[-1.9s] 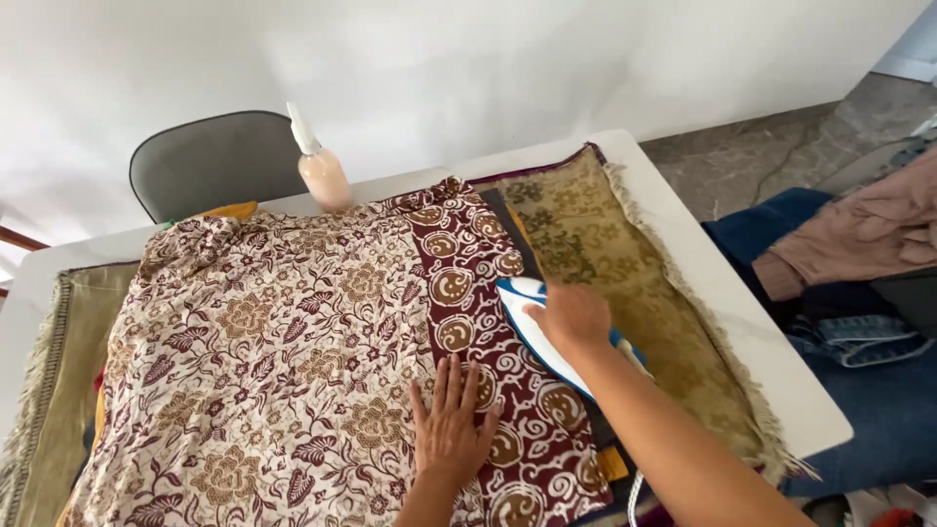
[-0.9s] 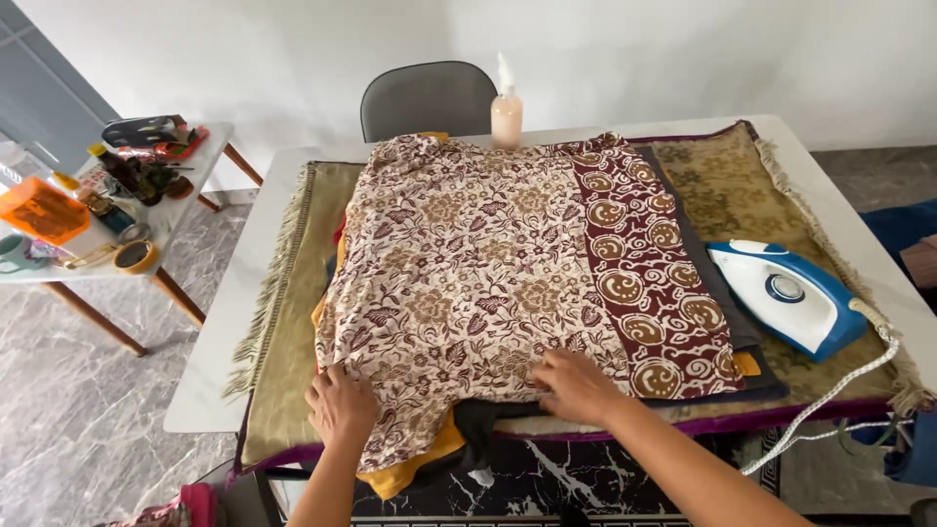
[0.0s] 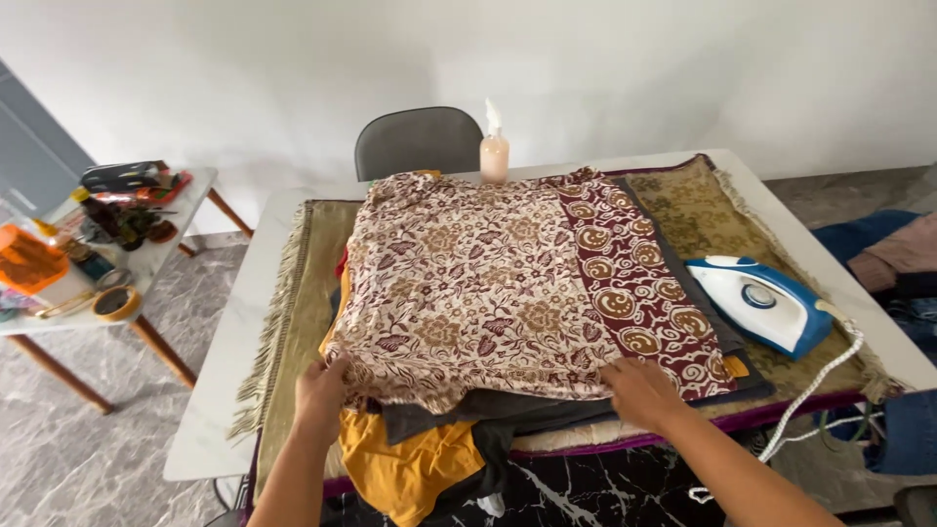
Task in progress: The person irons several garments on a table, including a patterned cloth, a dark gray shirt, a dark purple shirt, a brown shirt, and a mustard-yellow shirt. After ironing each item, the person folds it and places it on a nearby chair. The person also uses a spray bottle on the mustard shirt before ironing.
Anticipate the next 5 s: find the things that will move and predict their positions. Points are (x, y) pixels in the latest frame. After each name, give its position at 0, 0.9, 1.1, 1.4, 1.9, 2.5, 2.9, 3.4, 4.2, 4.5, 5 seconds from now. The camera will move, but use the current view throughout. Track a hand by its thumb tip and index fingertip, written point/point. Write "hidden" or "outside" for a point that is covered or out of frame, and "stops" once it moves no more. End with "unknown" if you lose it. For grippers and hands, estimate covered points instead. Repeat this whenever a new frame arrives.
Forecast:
blue and white iron: (758, 303) (758, 303) (758, 303) (758, 303) (758, 303) (758, 303) (758, 303) (758, 303) (738, 298) (738, 321) (587, 291)
maroon and cream patterned cloth: (512, 290) (504, 280) (501, 285) (502, 283) (514, 262) (503, 276) (506, 260) (517, 258) (494, 244) stops
left hand: (344, 357)/(343, 362) (344, 286)/(342, 294) (350, 289)/(349, 296) (347, 301)/(337, 300) (352, 335)/(348, 346) (326, 333)/(308, 321) (379, 303)/(347, 302) (374, 316)/(373, 297) (600, 282)/(602, 254) (666, 301)/(667, 271) (488, 296)/(482, 275)
right hand: (622, 391)/(606, 376) (645, 260)/(643, 254) (639, 252)/(644, 252) (637, 253)/(652, 246) (584, 279)/(594, 270) (649, 300)/(655, 301) (558, 283)/(554, 266) (450, 294)/(445, 288) (726, 277)/(731, 258) (735, 300)/(751, 295) (564, 291)/(578, 275)

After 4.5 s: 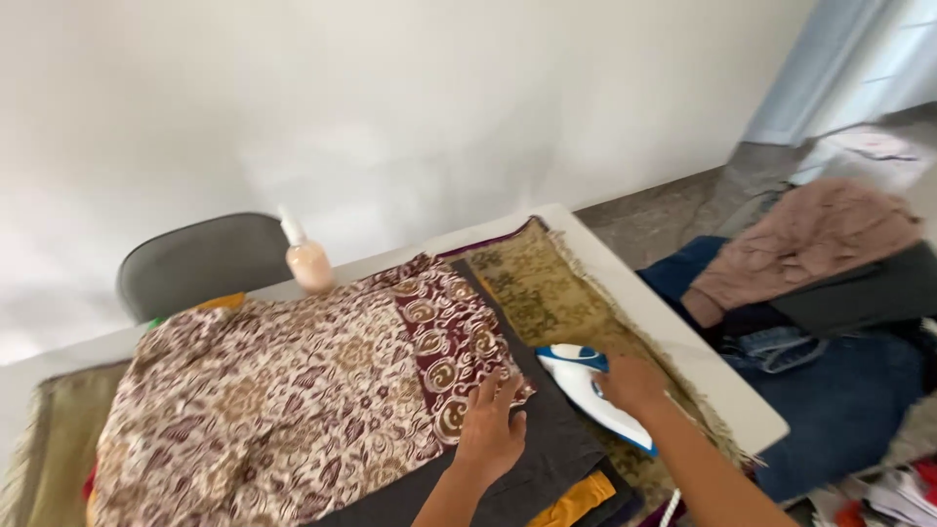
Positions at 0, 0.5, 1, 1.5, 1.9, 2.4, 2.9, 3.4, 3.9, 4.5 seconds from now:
blue and white iron: (603, 394) (433, 418) (451, 374) (215, 487) (170, 526) (197, 441) (233, 382) (450, 309) (528, 291) (539, 283)
maroon and cream patterned cloth: (307, 403) (307, 403) (307, 403) (307, 403) (307, 403) (307, 403) (307, 403) (307, 403) (307, 403) (321, 351)
left hand: (517, 416)/(513, 378) (317, 458)/(306, 430) (252, 471)/(247, 448) outside/(81, 526) outside (100, 488)/(99, 479) (200, 422)/(197, 413) (321, 394)/(310, 365) (408, 342)/(390, 307) (231, 379)/(218, 367)
right hand: (594, 376)/(608, 362) (405, 429)/(421, 402) (426, 371)/(443, 341) (197, 499)/(221, 451) outside/(197, 498) (191, 445)/(233, 418) (233, 387)/(261, 357) (440, 301)/(474, 302) (520, 283)/(542, 280) (419, 280)/(409, 276)

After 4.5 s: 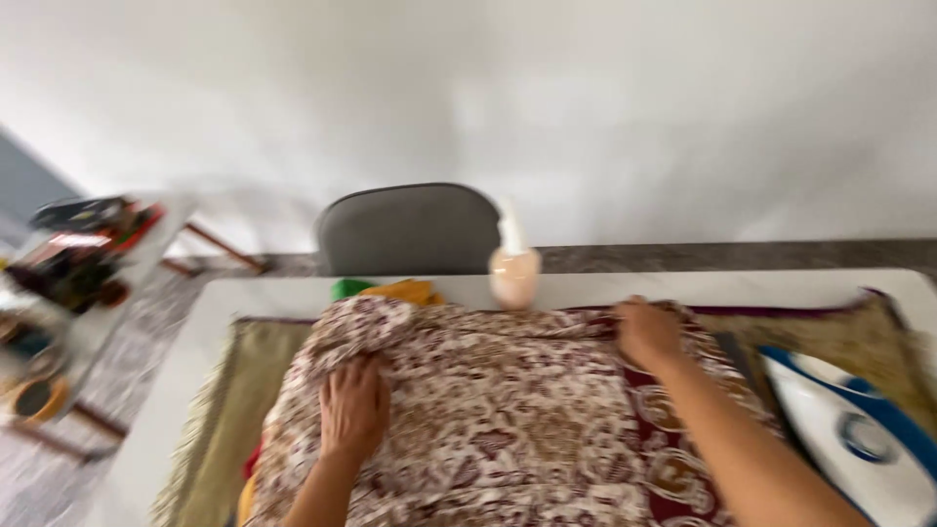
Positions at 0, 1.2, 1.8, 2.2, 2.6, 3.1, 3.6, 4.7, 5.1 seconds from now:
maroon and cream patterned cloth: (505, 425) outside outside outside outside outside outside outside outside
left hand: (385, 383)/(376, 359) (299, 389)/(287, 389) (347, 428)/(339, 432) (252, 507)/(259, 501) outside outside (310, 459)/(304, 456) (310, 520)/(343, 519) (286, 473)/(322, 484)
right hand: (625, 324)/(610, 311) (725, 431)/(736, 414) (718, 440)/(723, 427) (779, 511)/(784, 486) outside outside (448, 442)/(448, 436) outside (416, 470)/(420, 464)

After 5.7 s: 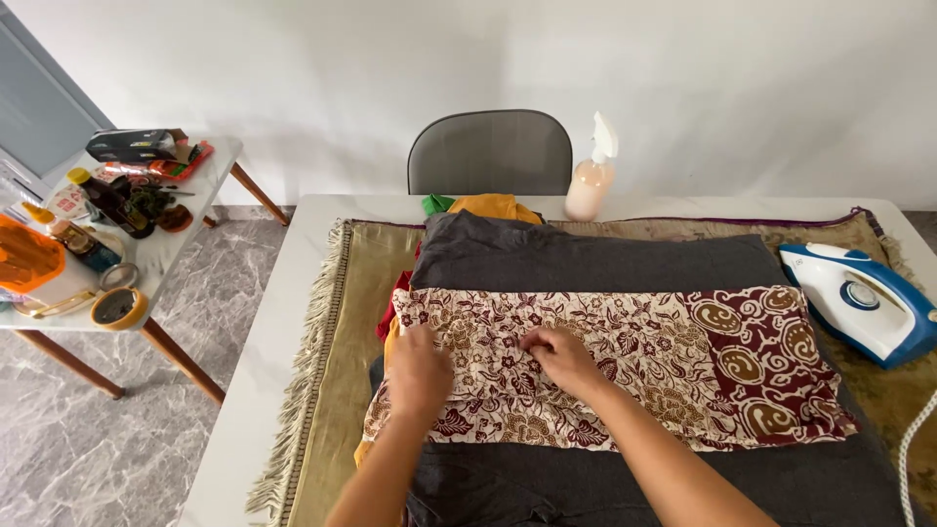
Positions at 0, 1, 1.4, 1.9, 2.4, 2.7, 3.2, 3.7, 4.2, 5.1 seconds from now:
blue and white iron: (858, 302) (858, 302) (858, 302) (858, 302) (846, 307) (822, 312) (716, 373) (800, 366) (810, 378) (677, 392)
maroon and cream patterned cloth: (612, 369) (610, 371) (608, 372) (577, 380) (607, 363) stops
left hand: (442, 350)/(430, 339) (523, 381)/(499, 336) (529, 382)/(507, 337) (594, 439)/(599, 425) (692, 398)/(683, 382) (672, 375)/(677, 356) (624, 328)/(612, 311) (703, 393)/(679, 352) (700, 391)/(681, 346) (511, 367)/(492, 334)
right hand: (527, 353)/(522, 355) (535, 367)/(546, 364) (553, 371)/(574, 366) (767, 451)/(761, 427) (851, 334)/(857, 322) (815, 292)/(836, 296) (680, 353)/(694, 347) (771, 333)/(802, 336) (780, 344)/(812, 341) (646, 374)/(665, 356)

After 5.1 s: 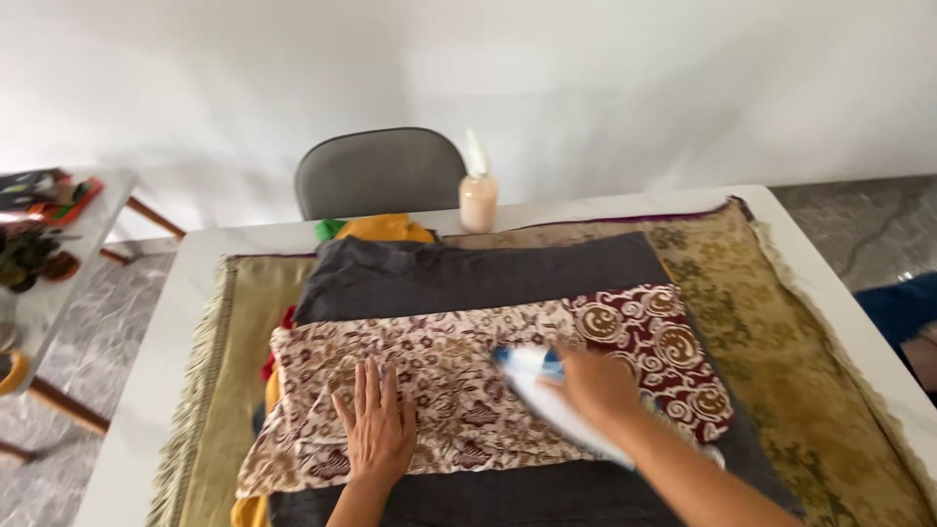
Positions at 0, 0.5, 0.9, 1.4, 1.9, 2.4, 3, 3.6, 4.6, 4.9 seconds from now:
blue and white iron: (568, 401) (482, 402) (417, 408) (325, 407) (284, 378) (292, 395) (284, 481) (447, 453) (652, 407) (724, 391)
left hand: (409, 397)/(388, 364) (374, 424)/(350, 384) (340, 434)/(313, 413) (315, 437)/(298, 420) (313, 440)/(289, 425) (288, 443)/(277, 431) (219, 462)/(226, 451) (362, 424)/(352, 389) (513, 405)/(489, 368) (585, 404)/(561, 357)
right hand: (538, 386)/(558, 363) (463, 383)/(474, 355) (429, 380)/(451, 338) (354, 390)/(375, 358) (316, 361)/(339, 326) (323, 380)/(340, 335) (326, 455)/(349, 421) (461, 413)/(484, 377) (611, 380)/(639, 367) (676, 367)/(709, 362)

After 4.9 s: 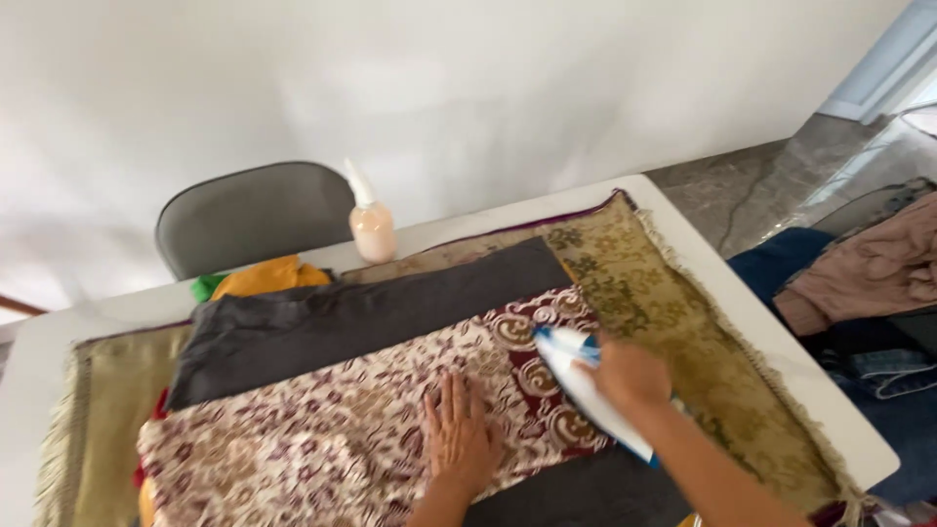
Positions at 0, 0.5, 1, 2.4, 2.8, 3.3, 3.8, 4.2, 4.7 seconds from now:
blue and white iron: (603, 389) (609, 328) (677, 356) (619, 410) (619, 410) (619, 410) (619, 410) hidden hidden
maroon and cream patterned cloth: (381, 436) (381, 436) (381, 436) (311, 461) (295, 483) (296, 478) outside outside hidden
left hand: (498, 421)/(470, 378) (563, 395)/(537, 352) (569, 402)/(547, 360) (228, 414)/(302, 396) (187, 498)/(191, 463) (174, 497)/(131, 487) (51, 495)/(96, 478) outside unknown
right hand: (575, 365)/(605, 353) (572, 317)/(600, 315) (635, 332)/(665, 312) (328, 400)/(332, 407) (308, 495)/(310, 463) (368, 431)/(375, 416) outside outside outside

